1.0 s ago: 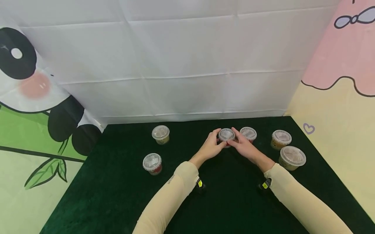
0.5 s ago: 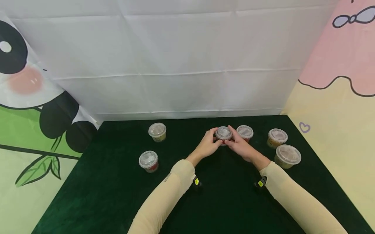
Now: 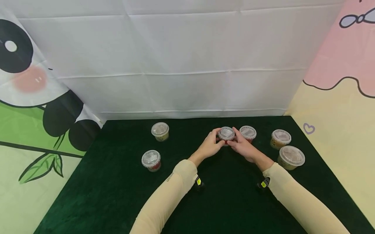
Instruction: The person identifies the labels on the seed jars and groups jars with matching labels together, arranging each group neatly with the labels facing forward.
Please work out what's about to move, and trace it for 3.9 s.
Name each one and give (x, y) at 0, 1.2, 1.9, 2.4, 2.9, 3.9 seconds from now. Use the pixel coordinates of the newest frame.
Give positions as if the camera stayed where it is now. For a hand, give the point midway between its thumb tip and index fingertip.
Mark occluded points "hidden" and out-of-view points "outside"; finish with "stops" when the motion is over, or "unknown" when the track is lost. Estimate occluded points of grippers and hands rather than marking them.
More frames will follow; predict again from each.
red-label seed jar: (226, 135) (220, 133) (208, 137) (202, 141) stops
left hand: (217, 134) (211, 130) (197, 130) (191, 133) stops
right hand: (225, 134) (220, 130) (209, 129) (205, 133) (204, 134) (202, 135)

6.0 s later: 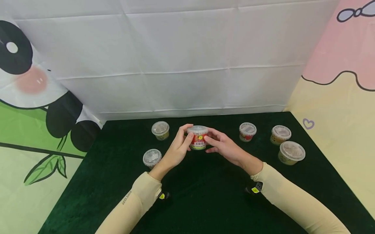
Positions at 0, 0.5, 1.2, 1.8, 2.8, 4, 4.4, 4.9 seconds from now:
red-label seed jar: (199, 137) (198, 137) (195, 138) (184, 143) (172, 158) stops
left hand: (187, 130) (187, 129) (185, 130) (174, 139) (165, 155) (163, 156) (163, 156) (166, 154)
right hand: (199, 133) (199, 130) (196, 130) (184, 140) (170, 154) (169, 155) (169, 155) (181, 149)

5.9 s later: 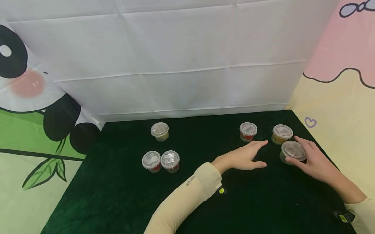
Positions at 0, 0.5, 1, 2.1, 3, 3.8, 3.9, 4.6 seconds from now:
yellow-label seed jar: (292, 152) (293, 152) (293, 152) (273, 145) (231, 131) (207, 126) stops
left hand: (261, 152) (278, 154) (280, 156) (261, 146) (221, 131) (194, 123) (192, 123) (191, 125)
right hand: (284, 147) (291, 147) (291, 149) (273, 144) (230, 128) (210, 123) (209, 123) (207, 124)

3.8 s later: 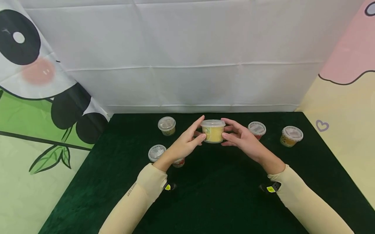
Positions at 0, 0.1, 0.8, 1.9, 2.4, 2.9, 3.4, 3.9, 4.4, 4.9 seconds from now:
yellow-label seed jar: (213, 131) (211, 131) (210, 133) (208, 135) (209, 134) (209, 133) (209, 133) (208, 133) (205, 132) (200, 128)
left hand: (200, 125) (198, 125) (197, 127) (201, 130) (197, 127) (195, 126) (195, 125) (194, 125) (191, 124) (186, 122)
right hand: (217, 126) (216, 126) (214, 128) (212, 128) (211, 128) (213, 126) (213, 126) (212, 126) (209, 125) (204, 123)

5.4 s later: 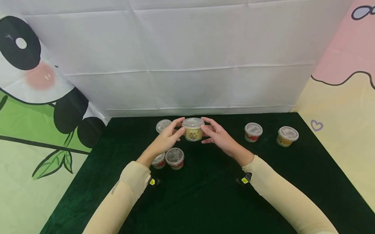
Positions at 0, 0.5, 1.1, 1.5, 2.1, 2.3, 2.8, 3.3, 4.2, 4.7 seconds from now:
yellow-label seed jar: (193, 129) (191, 128) (189, 126) (186, 128) (183, 128) stops
left hand: (180, 123) (179, 124) (177, 123) (176, 127) (174, 127) (173, 127) (174, 127) (174, 128) (174, 128) (177, 125)
right hand: (197, 122) (194, 122) (190, 121) (186, 123) (183, 125) (182, 125) (182, 125) (183, 125) (183, 125) (189, 127)

